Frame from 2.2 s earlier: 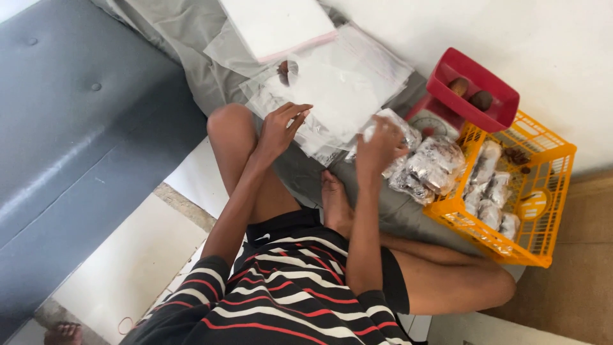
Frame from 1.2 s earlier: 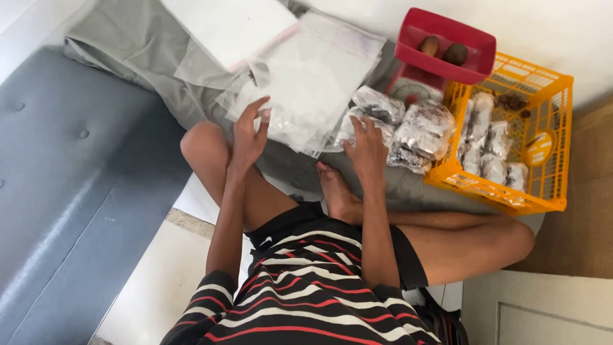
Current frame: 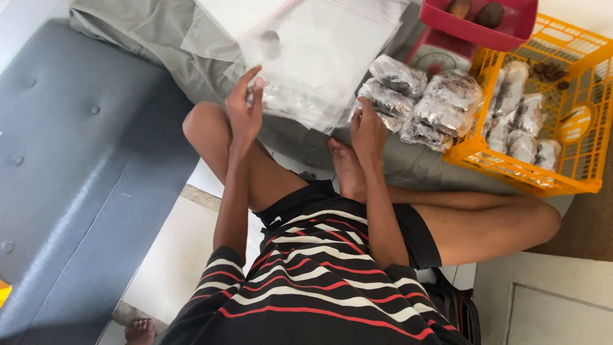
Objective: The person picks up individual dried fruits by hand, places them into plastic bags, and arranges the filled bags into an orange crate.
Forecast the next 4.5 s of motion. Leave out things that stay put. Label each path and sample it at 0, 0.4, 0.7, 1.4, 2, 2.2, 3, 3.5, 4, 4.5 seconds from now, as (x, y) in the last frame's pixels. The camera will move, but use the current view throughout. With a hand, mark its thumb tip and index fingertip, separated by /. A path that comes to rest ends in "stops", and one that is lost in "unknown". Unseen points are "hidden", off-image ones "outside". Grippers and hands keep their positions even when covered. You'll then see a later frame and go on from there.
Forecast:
clear plastic bag: (311, 67) (329, 61) (334, 62) (330, 77) (325, 85) (327, 90) (340, 104) (350, 88) (351, 75) (341, 75)
left hand: (260, 81)/(261, 68) (245, 103)/(238, 79) (271, 88)/(274, 78) (281, 85)/(277, 78) (273, 76)/(281, 79) (272, 79)/(278, 84) (279, 94)/(275, 105) (302, 107)/(289, 101) (292, 82)/(282, 80) (286, 83)/(287, 81)
right hand: (358, 114)/(356, 103) (414, 106)/(425, 87) (397, 100)/(396, 86) (389, 101)/(394, 92) (379, 100)/(376, 95) (383, 106)/(378, 104) (395, 109)/(392, 115) (386, 114)/(395, 103) (402, 112)/(417, 100) (390, 103)/(394, 88)

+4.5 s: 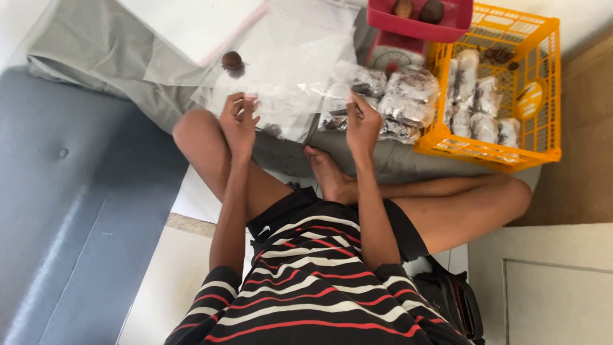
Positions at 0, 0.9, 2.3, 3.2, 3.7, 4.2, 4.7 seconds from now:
clear plastic bag: (302, 81) (307, 112) (312, 95) (310, 87) (306, 78) stops
left hand: (250, 97)/(250, 94) (244, 100)/(245, 106) (272, 110)/(260, 88) (272, 129)/(272, 105) (262, 108)/(240, 85) (267, 106)/(254, 98) (262, 107)/(251, 101)
right hand: (352, 102)/(353, 87) (371, 111)/(365, 113) (345, 124)/(353, 92) (346, 121)/(364, 83) (345, 118)/(362, 78) (358, 111)/(365, 97) (361, 108)/(369, 97)

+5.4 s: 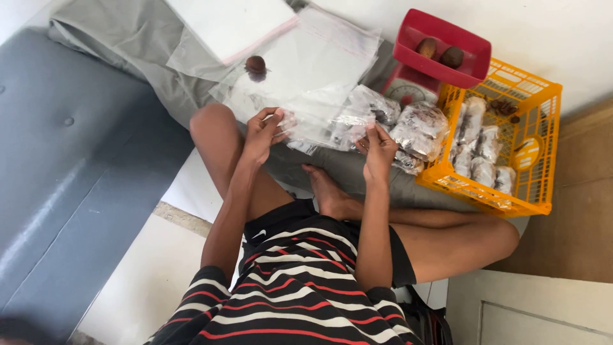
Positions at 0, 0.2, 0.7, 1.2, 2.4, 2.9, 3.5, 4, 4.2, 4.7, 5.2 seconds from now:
clear plastic bag: (328, 115) (323, 121) (324, 121) (321, 120) (346, 117) (335, 111) (348, 117) (346, 110) (336, 113) (355, 136) (333, 115)
left hand: (278, 111)/(282, 112) (277, 109)/(278, 112) (266, 109)/(273, 111) (286, 117)/(274, 133) (300, 130)/(294, 121) (301, 137)/(284, 97) (311, 142)/(300, 103) (308, 125)/(299, 96) (294, 113)/(286, 95) (307, 148)/(316, 129) (288, 119)/(282, 106)
right hand: (372, 126)/(372, 123) (370, 131)/(368, 130) (386, 141)/(380, 141) (353, 131)/(368, 124) (390, 140)/(391, 114) (358, 148)/(386, 111) (385, 137)/(406, 119) (379, 127)/(393, 123) (378, 129)/(384, 125) (407, 139)/(417, 127) (379, 130)/(385, 121)

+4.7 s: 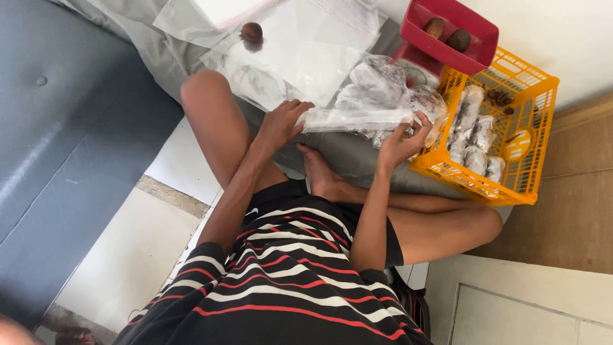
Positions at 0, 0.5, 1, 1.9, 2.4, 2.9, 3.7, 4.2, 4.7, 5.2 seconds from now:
clear plastic bag: (356, 115) (335, 92) (335, 93) (325, 118) (318, 116) (347, 112) (357, 127) (358, 136) (358, 142) (351, 113)
left hand: (305, 125)/(315, 106) (288, 92)/(283, 78) (284, 90)/(289, 87) (282, 90)/(266, 114) (277, 95)/(270, 93) (291, 99)/(302, 85) (294, 110)/(304, 87) (303, 122)/(290, 90) (309, 107)/(310, 107) (298, 55)/(300, 61)
right hand: (409, 122)/(420, 110) (382, 110)/(389, 101) (380, 110)/(378, 106) (372, 113)/(373, 143) (352, 123)/(352, 110) (392, 122)/(413, 96) (430, 118)/(430, 121) (429, 114)/(427, 117) (430, 117)/(424, 130) (416, 124)/(427, 106)

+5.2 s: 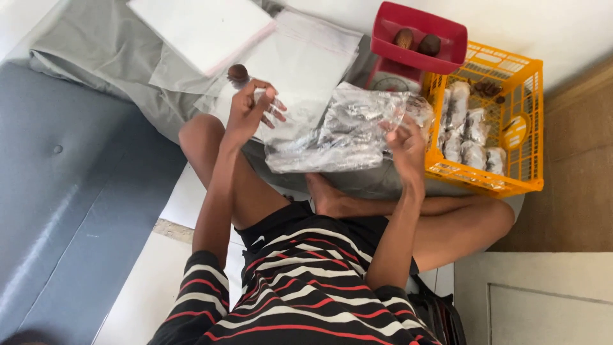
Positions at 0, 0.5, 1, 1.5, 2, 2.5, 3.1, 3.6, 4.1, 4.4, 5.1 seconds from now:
clear plastic bag: (333, 132) (325, 114) (318, 122) (331, 106) (342, 101) (330, 109) (327, 104) (338, 103) (326, 123) (324, 129) (333, 124)
left hand: (273, 90)/(277, 94) (261, 70)/(265, 76) (234, 77)/(241, 66) (298, 121)/(284, 91) (300, 118)/(295, 90) (289, 117)/(280, 93) (274, 96)/(266, 78) (297, 109)/(289, 97) (286, 117)/(292, 119) (280, 111)/(283, 117) (283, 111)/(275, 134)
right hand: (396, 132)/(406, 113) (364, 143)/(388, 110) (363, 140)/(367, 130) (375, 128)/(380, 123) (388, 128)/(402, 114) (369, 134)/(382, 124) (376, 120)/(387, 104) (380, 120)/(387, 111) (371, 123)/(366, 120) (370, 127)/(362, 127) (371, 120)/(376, 145)

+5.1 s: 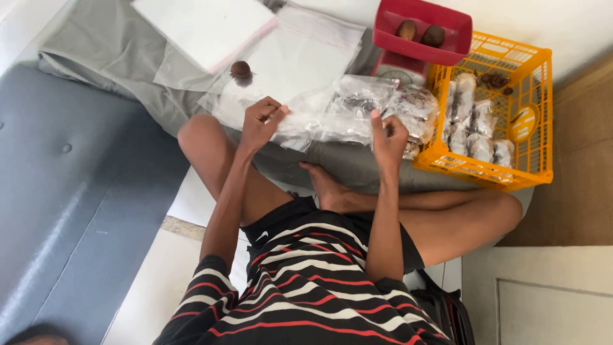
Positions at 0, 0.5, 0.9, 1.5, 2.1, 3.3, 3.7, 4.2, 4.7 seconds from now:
clear plastic bag: (333, 117) (337, 117) (344, 113) (344, 123) (345, 118) (332, 119) (330, 106) (335, 86) (338, 95)
left hand: (284, 105)/(276, 128) (288, 116)/(279, 104) (297, 114)/(299, 89) (305, 131)/(305, 94) (304, 129)/(289, 76) (295, 127)/(269, 71) (281, 101)/(257, 69) (290, 101)/(269, 77) (288, 101)/(277, 79)
right hand: (372, 113)/(377, 138) (375, 117)/(379, 98) (380, 117)/(403, 89) (382, 119)/(403, 92) (375, 115)/(406, 90) (352, 142)/(400, 92) (372, 127)/(379, 108) (379, 117)/(385, 102) (386, 116)/(394, 105)

